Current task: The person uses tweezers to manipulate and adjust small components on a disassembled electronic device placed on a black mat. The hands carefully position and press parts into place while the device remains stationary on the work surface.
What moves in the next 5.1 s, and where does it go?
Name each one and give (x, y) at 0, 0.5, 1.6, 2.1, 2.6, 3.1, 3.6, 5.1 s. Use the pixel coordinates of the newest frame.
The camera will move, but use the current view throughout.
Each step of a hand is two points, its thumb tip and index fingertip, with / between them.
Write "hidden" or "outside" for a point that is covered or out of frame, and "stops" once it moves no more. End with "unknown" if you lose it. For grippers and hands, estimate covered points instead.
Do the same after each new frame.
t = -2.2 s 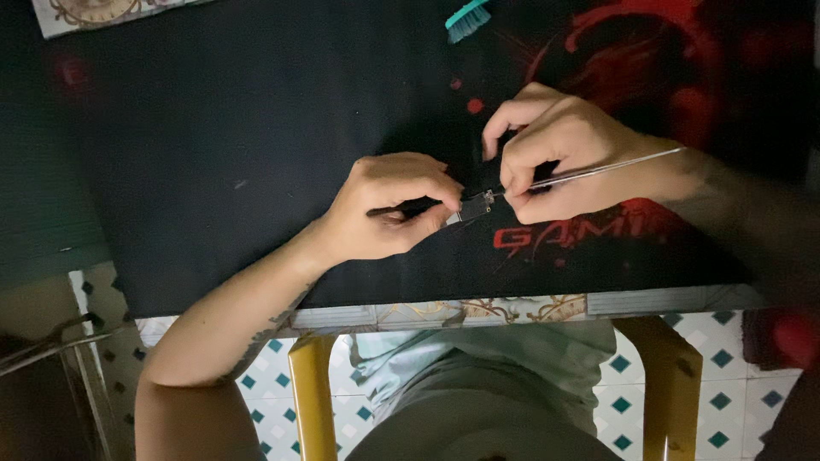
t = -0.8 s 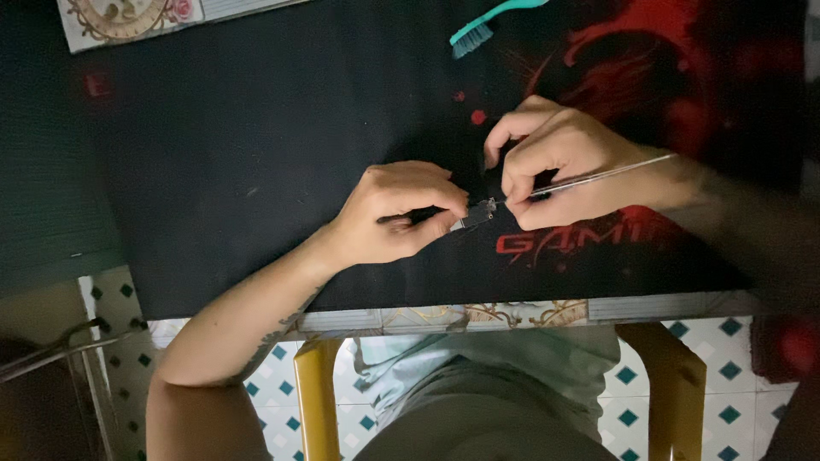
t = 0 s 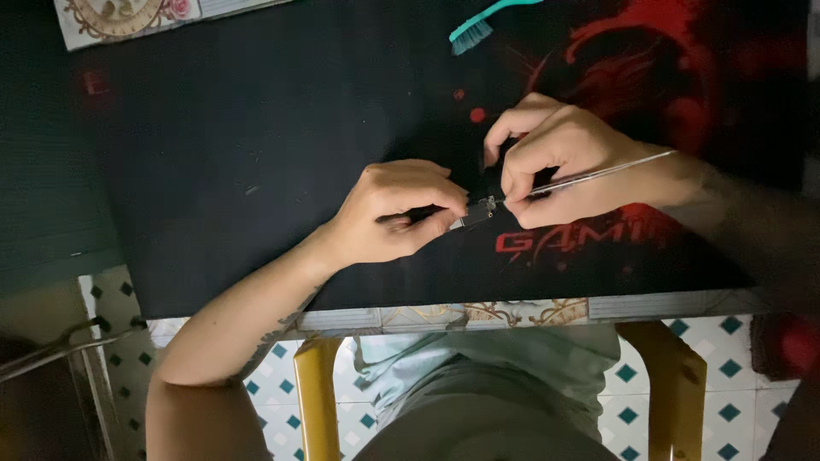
silver metal scalpel-like tool with perforated handle: (587, 177) (588, 178) (586, 177) (587, 176) (587, 176) (588, 175) (598, 172) (577, 216)
L-shaped phone logic board: (465, 218) (466, 218) (467, 216) (467, 216) (468, 216) (468, 216) (474, 196) (479, 207)
left hand: (464, 212)/(464, 215) (463, 209)/(463, 215) (463, 212)/(463, 215) (464, 212)/(464, 215) (463, 211)/(463, 214) (466, 212)/(466, 215) (459, 196)/(466, 208) (477, 233)/(468, 230)
right hand: (509, 204)/(525, 206) (511, 205)/(530, 206) (511, 208)/(527, 206) (511, 208)/(527, 206) (514, 209)/(530, 207) (513, 208)/(525, 207) (500, 193)/(528, 192) (505, 211)/(544, 218)

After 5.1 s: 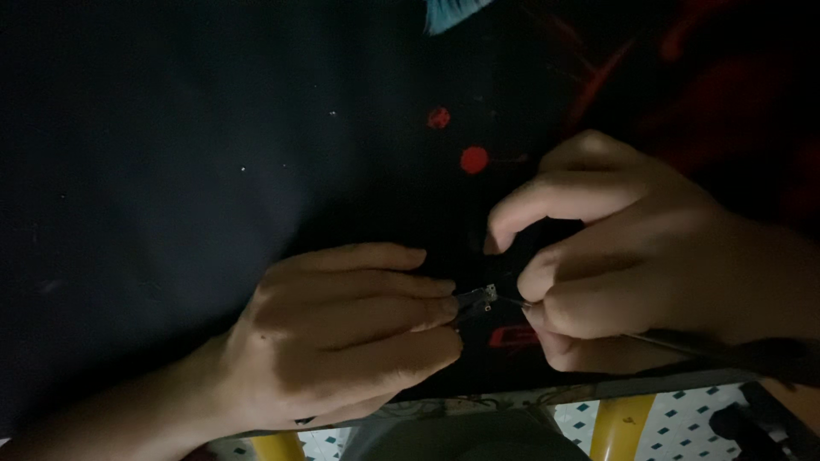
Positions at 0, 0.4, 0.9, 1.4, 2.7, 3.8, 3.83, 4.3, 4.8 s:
silver metal scalpel-like tool with perforated handle: (666, 343) (668, 348) (674, 352) (673, 349) (672, 269) (777, 219) (786, 222) (667, 172) (645, 213)
black tweezers: hidden hidden hidden hidden hidden (347, 375) (346, 385) (313, 436) (344, 364)
L-shaped phone logic board: (470, 303) (471, 304) (473, 307) (473, 305) (477, 255) (479, 386) (480, 405) outside (411, 379)
left hand: (468, 353)/(450, 346) (463, 354)/(451, 350) (466, 353)/(454, 351) (467, 354)/(453, 347) (462, 300)/(467, 293) (453, 358)/(480, 391) (454, 367)/(483, 399) (417, 397)/(468, 411) (410, 328)/(451, 331)
right hand: (521, 321)/(590, 331) (526, 324)/(597, 333) (522, 305)/(595, 333) (532, 330)/(592, 335) (529, 268)/(592, 281) (539, 265)/(570, 270) (535, 263)/(558, 258) (478, 165)/(498, 183) (465, 159)/(551, 206)

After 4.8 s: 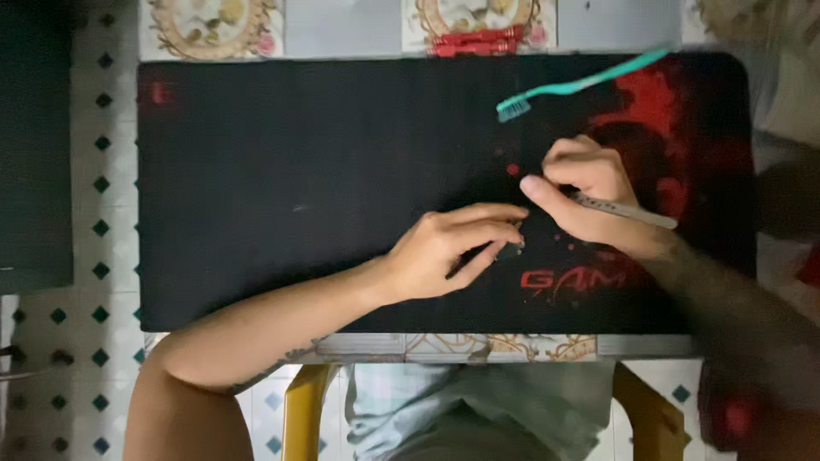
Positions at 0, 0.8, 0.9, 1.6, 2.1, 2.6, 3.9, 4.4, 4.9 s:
silver metal scalpel-like tool with perforated handle: (605, 206) (548, 290) (545, 288) (519, 256) (635, 169) (616, 177) (590, 213) (622, 207) (623, 208)
black tweezers: (466, 259) (425, 185) (428, 193) (446, 196) (459, 211) (463, 214) (463, 223) (471, 226) (474, 233)
L-shaped phone logic board: (511, 248) (500, 218) (496, 223) (495, 246) (507, 242) stops
left hand: (501, 241)/(521, 242) (460, 158)/(472, 157) (463, 163)/(480, 162) (487, 180)/(497, 174) (499, 195)/(505, 193) (506, 214)/(506, 206) (504, 219)/(506, 222) (510, 227)/(515, 224) (512, 231)/(519, 229)
right hand: (522, 176)/(561, 204) (510, 271)/(508, 258) (506, 274)/(503, 258) (510, 235)/(500, 222) (581, 168)/(540, 177) (550, 168)/(541, 175) (530, 201)/(530, 190) (541, 211)/(562, 210) (544, 225)/(562, 219)

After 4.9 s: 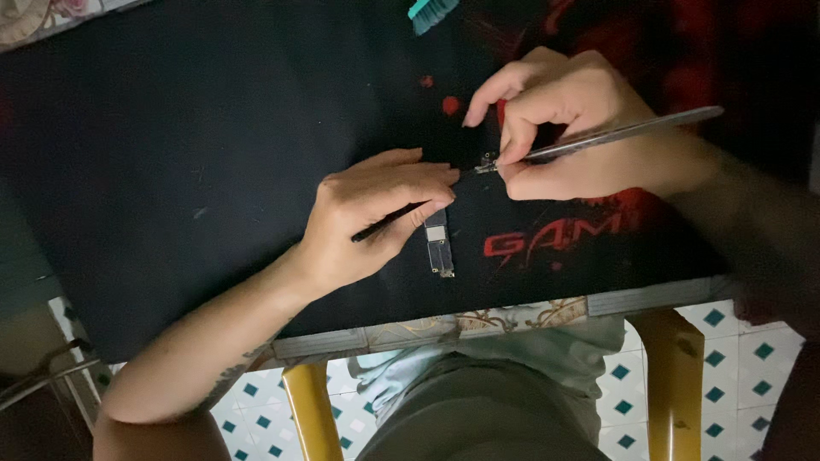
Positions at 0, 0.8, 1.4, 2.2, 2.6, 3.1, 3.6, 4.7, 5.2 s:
silver metal scalpel-like tool with perforated handle: (602, 137) (585, 157) (564, 165) (568, 134) (602, 149) (598, 156) (601, 150) (591, 154) (585, 160)
black tweezers: (391, 219) (375, 227) (375, 225) (375, 223) (387, 229) (396, 235) stops
L-shaped phone logic board: (436, 228) (429, 246) (429, 248) (428, 249) (433, 245) (433, 243) (432, 246) (429, 253) (428, 253)
left hand: (443, 206)/(453, 200) (427, 208)/(442, 201) (429, 213)/(444, 202) (434, 216)/(437, 208) (443, 222)/(446, 217) (448, 219)/(456, 220) (450, 224)/(461, 219) stops
right hand: (497, 176)/(515, 169) (490, 193)/(500, 194) (482, 213)/(474, 199) (479, 194)/(470, 181) (492, 204)/(510, 193) (492, 199)/(516, 196) stops

